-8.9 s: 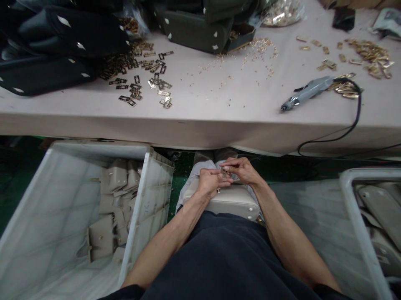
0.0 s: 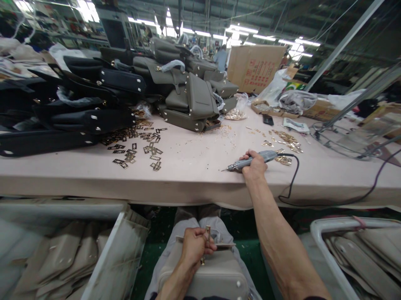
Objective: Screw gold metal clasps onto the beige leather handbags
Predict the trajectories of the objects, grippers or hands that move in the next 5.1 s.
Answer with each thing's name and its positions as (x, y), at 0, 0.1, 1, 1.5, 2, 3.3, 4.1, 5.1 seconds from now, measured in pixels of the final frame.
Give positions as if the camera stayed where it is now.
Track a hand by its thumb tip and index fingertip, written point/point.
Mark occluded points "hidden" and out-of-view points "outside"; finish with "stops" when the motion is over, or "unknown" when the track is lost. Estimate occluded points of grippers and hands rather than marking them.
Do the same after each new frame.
grey electric screwdriver: (253, 161) (253, 161) (245, 218) (243, 218) (241, 221) (237, 226) (219, 229) (230, 238)
beige leather handbag: (214, 271) (214, 271) (213, 279) (212, 281) (213, 281) (211, 282) (209, 281) (211, 285)
left hand: (213, 230)/(212, 239) (213, 231)/(212, 239) (212, 234)/(212, 242) (212, 236)/(212, 243) (210, 239)/(212, 240) stops
right hand: (248, 151)/(254, 154) (249, 151)/(254, 154) (238, 204)/(243, 208) (236, 205)/(241, 208) (234, 208)/(239, 213) (229, 212)/(233, 215) (202, 227)/(210, 222) (209, 233)/(218, 225)

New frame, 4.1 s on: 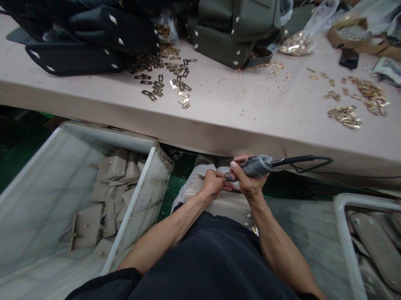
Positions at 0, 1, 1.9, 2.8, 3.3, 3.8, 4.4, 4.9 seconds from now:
grey electric screwdriver: (249, 168) (268, 175) (318, 174) (323, 173) (348, 168) outside (357, 107) (354, 106)
beige leather handbag: (226, 204) (227, 207) (228, 199) (228, 195) (221, 195) (243, 191) stops
gold metal clasp: (227, 177) (227, 177) hidden (230, 163) (228, 166) (227, 169) (236, 169) (235, 169)
left hand: (231, 180)/(231, 181) (230, 179)/(229, 178) (228, 171)/(224, 162) (234, 164)/(232, 171) (233, 168)/(225, 174) (237, 165)/(230, 178) (244, 169)/(236, 178) (242, 168)/(236, 177)
right hand: (232, 163)/(240, 161) (244, 166)/(253, 162) (314, 162)/(315, 161) (317, 163)/(319, 163) (354, 152)/(353, 151) outside (363, 94)/(370, 103) (360, 94)/(369, 106)

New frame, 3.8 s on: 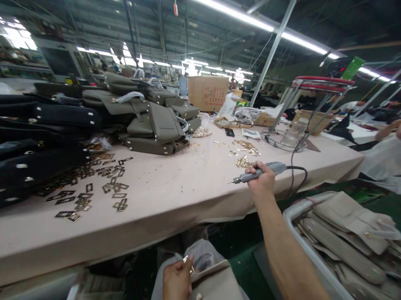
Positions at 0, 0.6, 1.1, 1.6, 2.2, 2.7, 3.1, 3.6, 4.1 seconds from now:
grey electric screwdriver: (261, 172) (241, 164) (240, 164) (240, 164) (247, 172) (232, 235) (217, 244) (214, 245) (206, 251)
beige leather handbag: (213, 285) (215, 281) (215, 280) (214, 281) (213, 296) outside outside outside outside
gold metal clasp: (187, 262) (196, 256) (196, 256) (195, 257) (196, 260) (195, 266) stops
left hand: (194, 251)/(196, 272) (203, 251)/(202, 269) (201, 252)/(201, 267) (201, 252)/(201, 266) (201, 253)/(202, 269) (199, 267)/(201, 278) (197, 271)/(200, 278) (196, 274)/(199, 281) (195, 276)/(199, 282)
right hand: (256, 162)/(259, 164) (239, 158)/(245, 161) (238, 158)/(245, 163) (238, 158)/(244, 162) (245, 161)/(250, 165) (222, 224)/(225, 223) (204, 234)/(208, 233) (202, 234)/(206, 233) (191, 246)/(195, 244)

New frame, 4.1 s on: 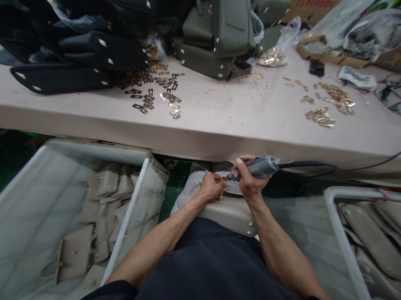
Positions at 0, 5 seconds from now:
grey electric screwdriver: (253, 168) (324, 128)
beige leather handbag: (226, 212) outside
gold metal clasp: (224, 178) outside
left hand: (225, 184)/(227, 188) (274, 180)/(268, 191)
right hand: (239, 159)/(241, 160) outside

